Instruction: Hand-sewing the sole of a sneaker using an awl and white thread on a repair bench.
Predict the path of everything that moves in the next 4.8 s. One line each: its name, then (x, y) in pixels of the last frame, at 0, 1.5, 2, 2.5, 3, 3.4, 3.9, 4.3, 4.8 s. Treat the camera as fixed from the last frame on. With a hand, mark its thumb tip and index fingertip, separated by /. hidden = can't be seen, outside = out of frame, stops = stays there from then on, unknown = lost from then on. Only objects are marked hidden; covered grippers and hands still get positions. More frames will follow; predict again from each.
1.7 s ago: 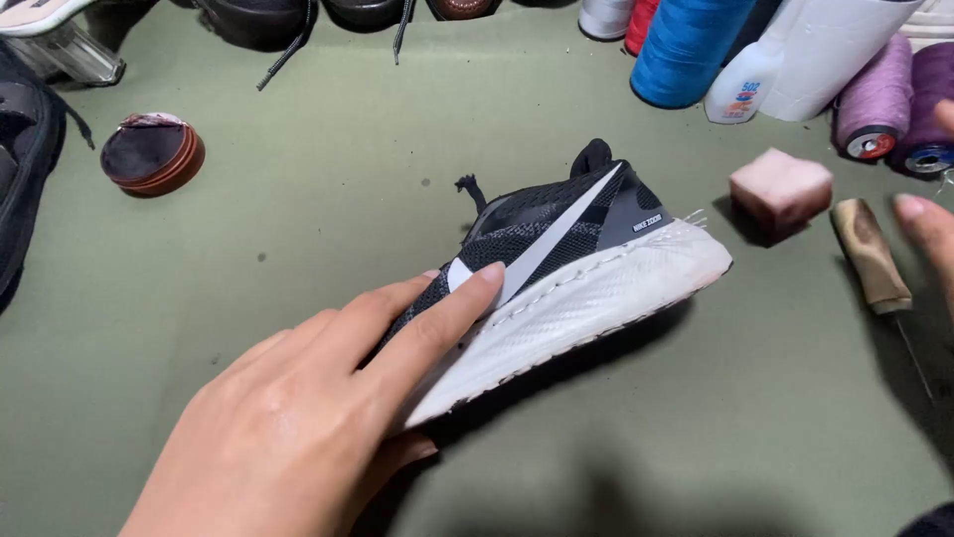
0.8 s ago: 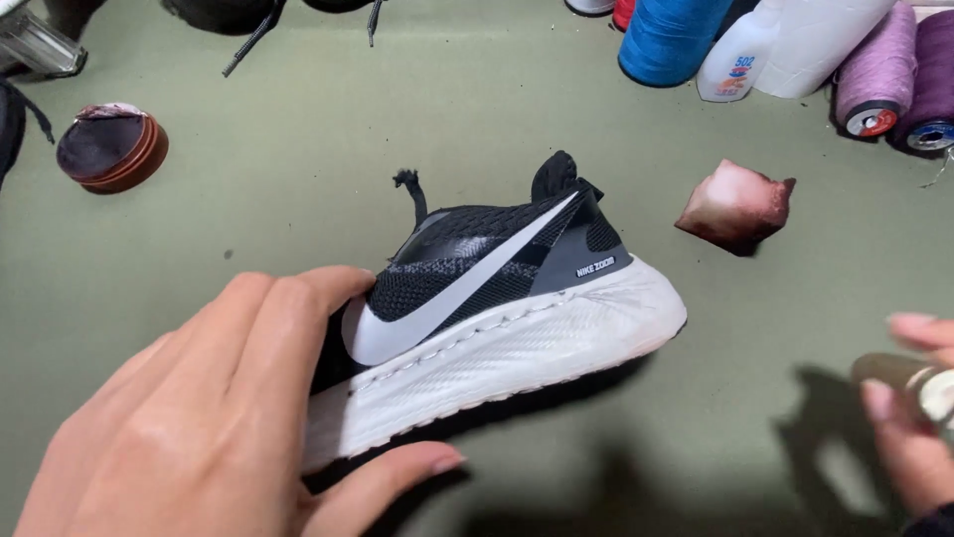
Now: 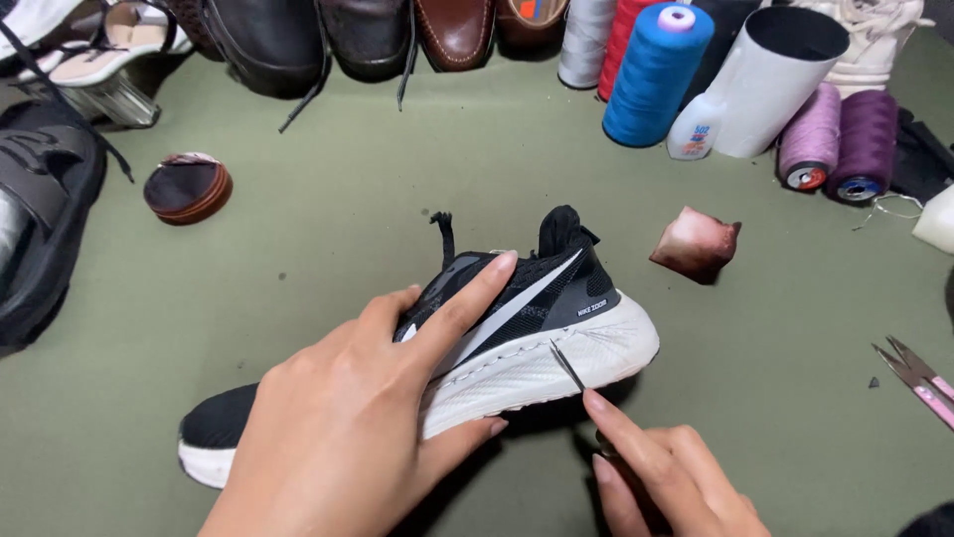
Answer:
black Nike sneaker with white sole: (447, 351) (446, 356) (447, 355) (448, 355) (447, 340) (442, 330) (442, 331) (447, 333) (448, 346)
wooden-handled awl: (599, 425) (613, 460) (637, 480) (605, 481) (626, 476) (640, 466) (627, 467) (637, 502) outside
strand of white thread: (599, 340) (599, 340) (573, 354) (571, 353) (579, 340) (584, 331) (582, 337) (586, 369) (586, 369)
left hand: (491, 423)/(499, 259) (500, 428)/(490, 250) (498, 431)/(485, 254) (500, 428)/(488, 251) (502, 413)/(483, 239) (501, 405)/(477, 234) (500, 406)/(474, 235) (498, 405)/(475, 237) (505, 424)/(479, 250)
right hand: (618, 452)/(591, 401) (598, 467)/(602, 397) (600, 473)/(642, 396) (599, 472)/(597, 408) (609, 458)/(618, 402) (611, 461)/(624, 405) (601, 460)/(607, 404) (598, 457)/(587, 402) (604, 467)/(572, 406)

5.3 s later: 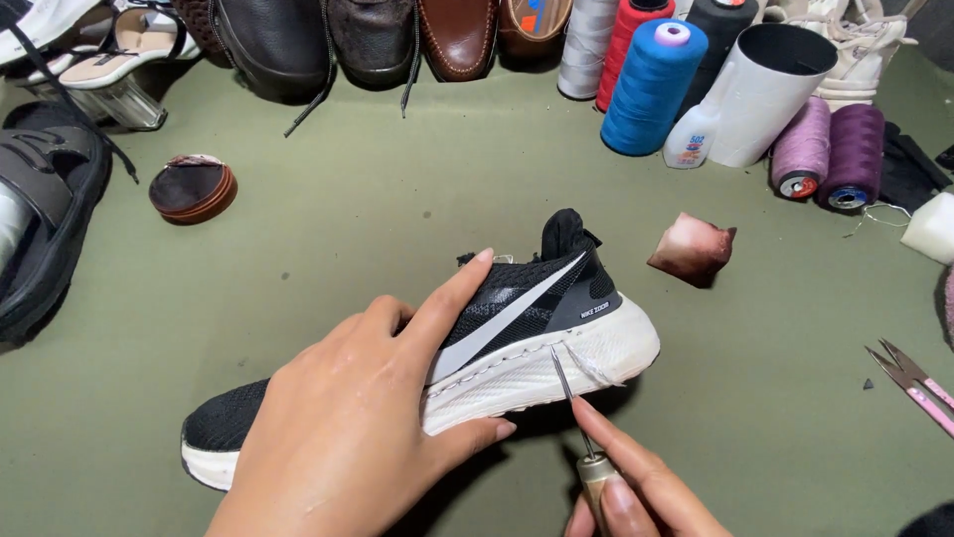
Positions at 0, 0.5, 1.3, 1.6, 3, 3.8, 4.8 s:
black Nike sneaker with white sole: (447, 355) (447, 354) (448, 350) (447, 343) (444, 328) (446, 333) (445, 324)
wooden-handled awl: (593, 464) (580, 447) (584, 443) (591, 428) (574, 389) (587, 387) (519, 476)
left hand: (504, 429)/(482, 253) (503, 426)/(481, 255) (505, 424)/(484, 256) (498, 425)/(480, 253) (464, 394)/(471, 252) (478, 402)/(464, 252) (480, 385)/(455, 244)
right hand: (614, 487)/(580, 409) (569, 466)/(574, 395) (573, 455)/(576, 393) (564, 440)/(574, 377) (538, 404)/(544, 417) (591, 386)/(566, 438) (499, 488)/(522, 511)

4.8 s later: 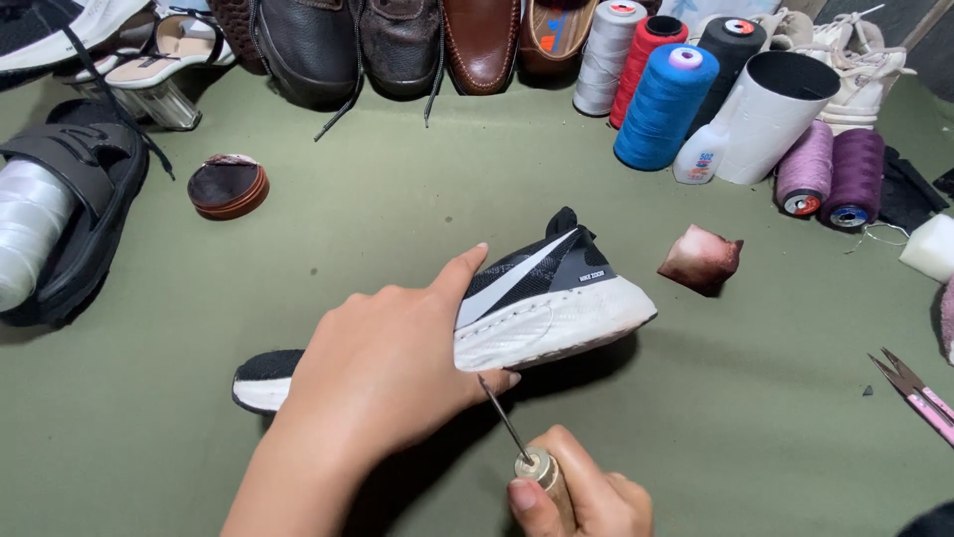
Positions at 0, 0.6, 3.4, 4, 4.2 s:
wooden-handled awl: (535, 467) (578, 431) (589, 445) (585, 438) (579, 444)
strand of white thread: (550, 321) (550, 321) (582, 371) stops
left hand: (501, 379)/(478, 247) (492, 389)/(482, 258) (496, 398)/(488, 269) stops
right hand: (518, 475)/(536, 501) (571, 430)/(573, 495) (599, 440)/(583, 520) (594, 435)/(574, 508) (585, 443)/(569, 519)

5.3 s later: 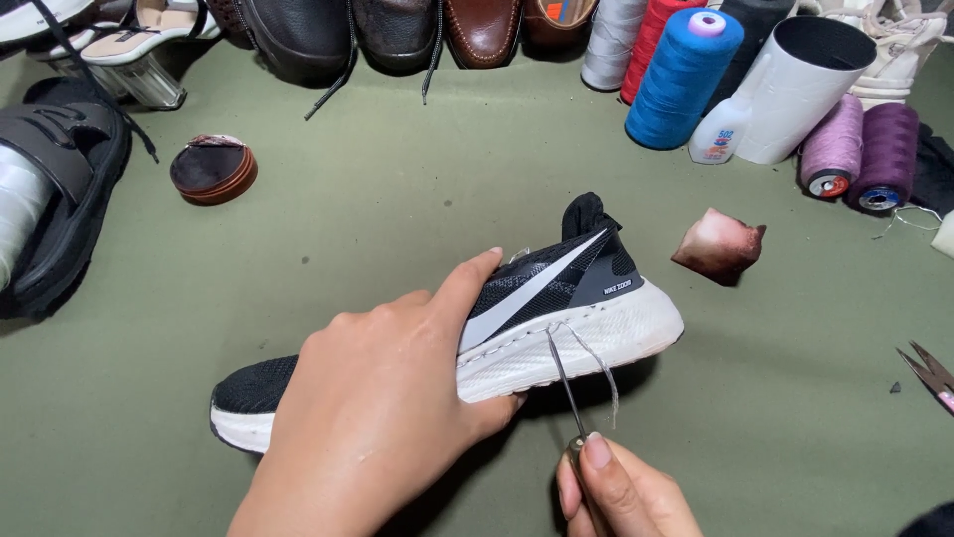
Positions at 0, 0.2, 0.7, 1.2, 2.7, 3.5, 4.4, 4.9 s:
wooden-handled awl: (584, 442) (587, 435) (606, 429) (580, 449) (571, 438) (572, 449) (570, 422) (567, 434)
strand of white thread: (605, 367) (605, 367) (586, 340) (568, 368) stops
right hand: (598, 434)/(571, 512) (602, 427)/(573, 504) (615, 431)/(584, 491) (598, 448)/(576, 524) (579, 437)/(564, 512) (578, 446)/(571, 530) (577, 426)/(565, 494) (557, 432)/(578, 501)

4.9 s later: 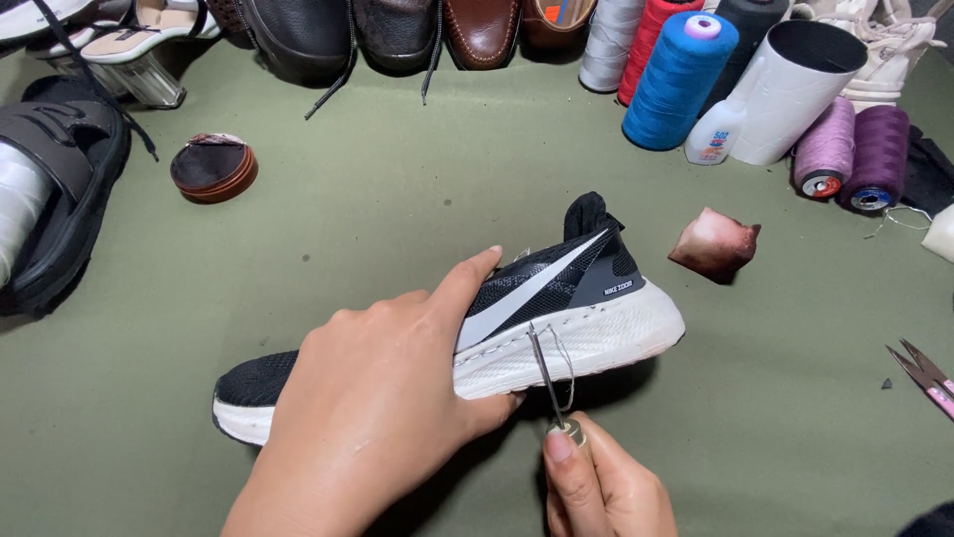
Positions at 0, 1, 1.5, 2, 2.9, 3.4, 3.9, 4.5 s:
black Nike sneaker with white sole: (473, 328) (468, 319) (464, 309) (453, 294) stops
wooden-handled awl: (565, 431) (569, 420) (681, 420) (723, 322) (710, 248) (713, 257) stops
strand of white thread: (569, 365) (564, 344) (564, 344) (583, 288) (567, 257) stops
left hand: (493, 398)/(490, 255) (498, 389)/(464, 258) (530, 377)/(499, 256) (524, 282)/(505, 251) (506, 269)/(487, 272) (505, 276)/(477, 280) (493, 245)/(477, 268) (513, 262)/(491, 277)
right hand: (554, 429)/(576, 497) (560, 423)/(591, 473) (601, 421)/(638, 464) (606, 325)/(663, 358) (613, 259)/(661, 290) stops

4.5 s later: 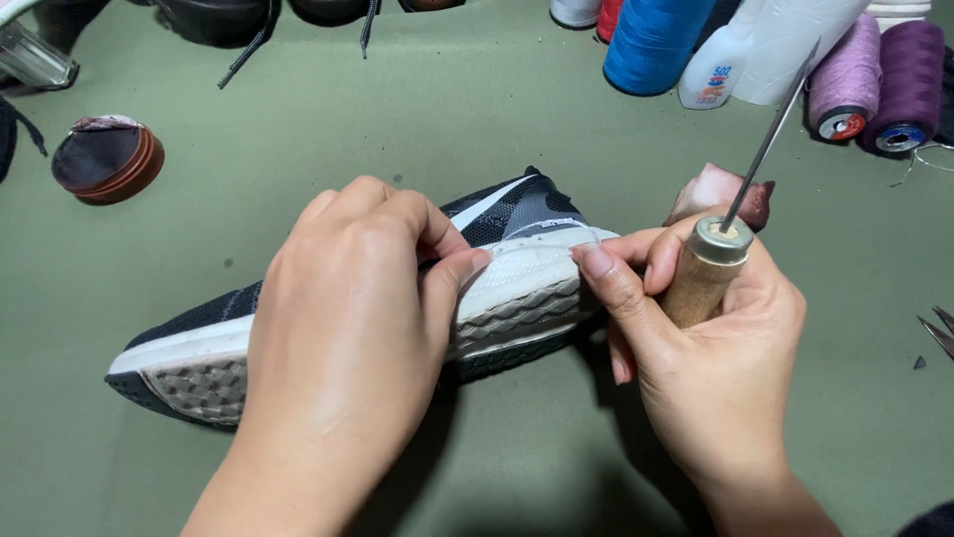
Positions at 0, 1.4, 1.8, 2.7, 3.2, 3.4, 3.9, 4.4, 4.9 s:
black Nike sneaker with white sole: (400, 303) (423, 323) (431, 328) (437, 332) (427, 323) (430, 327) (435, 331) (434, 322) (437, 322)
wooden-handled awl: (720, 239) (553, 451) (551, 433) (570, 408) (872, 410) (565, 456) (534, 424) stops
strand of white thread: (537, 246) (581, 324) (581, 324) (534, 369) (527, 395) stops
left hand: (473, 254)/(446, 275) (483, 389)/(387, 310) (483, 397)/(393, 333) (471, 405)/(397, 355) (470, 388)/(383, 356) (472, 388)/(385, 355) (468, 386)/(392, 354) (467, 392)/(394, 348) (467, 393)/(396, 344)
right hand: (593, 252)/(655, 291) (544, 463)/(496, 409) (543, 438)/(496, 416) (538, 411)/(581, 469) (862, 422)/(756, 489) (552, 451)/(558, 509) (518, 420)/(529, 491) (518, 425)/(537, 499) (521, 424)/(542, 496)

